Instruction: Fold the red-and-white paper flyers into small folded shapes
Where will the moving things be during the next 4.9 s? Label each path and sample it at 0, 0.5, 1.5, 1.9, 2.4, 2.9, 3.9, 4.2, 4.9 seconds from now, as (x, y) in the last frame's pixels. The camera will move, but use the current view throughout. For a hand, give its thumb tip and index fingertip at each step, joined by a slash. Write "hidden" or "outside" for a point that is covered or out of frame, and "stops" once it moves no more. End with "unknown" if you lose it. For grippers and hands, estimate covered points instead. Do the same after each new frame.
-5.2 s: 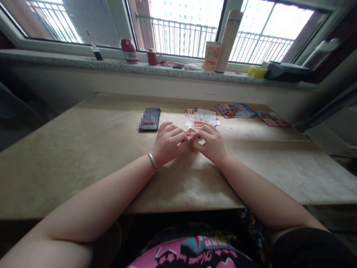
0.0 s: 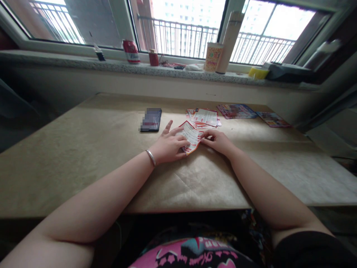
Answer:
left hand: (187, 154)/(192, 146) (192, 159)/(194, 148) (190, 156)/(192, 150) (190, 157)/(194, 152) (191, 157)/(194, 151) (192, 156)/(194, 151) (192, 156)/(196, 148) (191, 156)/(196, 148) (188, 145)/(191, 146)
right hand: (200, 140)/(201, 139) (199, 138)/(203, 139) (201, 144)/(201, 142) (201, 146)/(203, 144) (203, 146)/(203, 145) (198, 143)/(199, 143) (200, 134)/(200, 132) (200, 135)/(202, 138) (199, 139)/(201, 139)

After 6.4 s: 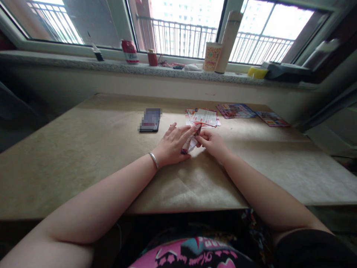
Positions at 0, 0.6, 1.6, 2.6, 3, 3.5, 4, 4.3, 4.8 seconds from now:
left hand: (189, 156)/(195, 127) (190, 150)/(194, 126) (188, 147)/(190, 124) (190, 139)/(190, 138) stops
right hand: (194, 137)/(197, 140) (194, 144)/(194, 146) (196, 138)/(191, 137) stops

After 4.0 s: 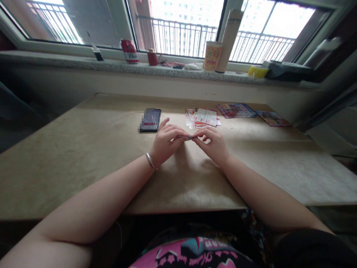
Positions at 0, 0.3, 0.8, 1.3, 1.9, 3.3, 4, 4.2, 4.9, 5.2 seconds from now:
red-and-white paper flyer: (188, 137) (188, 137) (189, 137) (187, 137) (186, 139) (187, 131) (190, 132) (191, 134) (191, 133) (191, 130)

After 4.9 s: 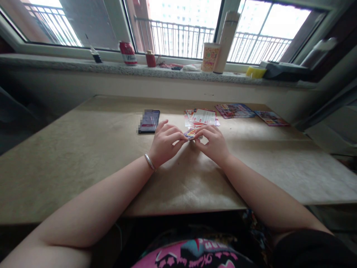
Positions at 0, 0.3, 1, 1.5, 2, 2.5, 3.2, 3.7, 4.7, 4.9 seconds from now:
red-and-white paper flyer: (190, 134) (190, 131) (189, 126) (191, 133) (189, 128) (190, 132) (189, 138) stops
left hand: (187, 139)/(186, 142) (186, 138)/(186, 140) (184, 137)/(188, 139) (186, 145)/(191, 146) (185, 142)/(186, 133) (184, 141)/(187, 134) (187, 144)/(186, 147) (190, 149)/(192, 147) (192, 155)/(196, 148) (193, 155)/(196, 149)
right hand: (197, 139)/(195, 140) (197, 138)/(194, 139) (196, 139)/(193, 138) (192, 139)/(192, 131) (193, 141)/(192, 129) (196, 144)/(191, 142) (199, 144)/(193, 140) (203, 143)/(198, 142) (202, 145)/(198, 146) (202, 144)/(199, 145)

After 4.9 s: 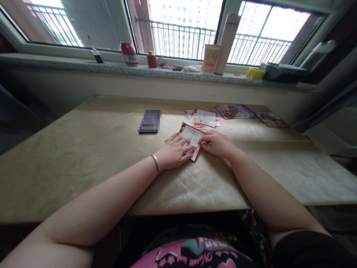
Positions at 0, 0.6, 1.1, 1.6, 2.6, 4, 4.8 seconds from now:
left hand: (193, 156)/(196, 149) (191, 153)/(194, 150) (193, 157)/(195, 150) (189, 154)/(193, 152) (190, 155)/(194, 149) (193, 156)/(192, 148) (190, 153)/(194, 128)
right hand: (202, 145)/(199, 146) (201, 139)/(204, 130) (198, 138)/(200, 129) (198, 137)/(204, 141) (198, 139)/(199, 138) (197, 142)/(200, 143) (197, 139)/(195, 139)

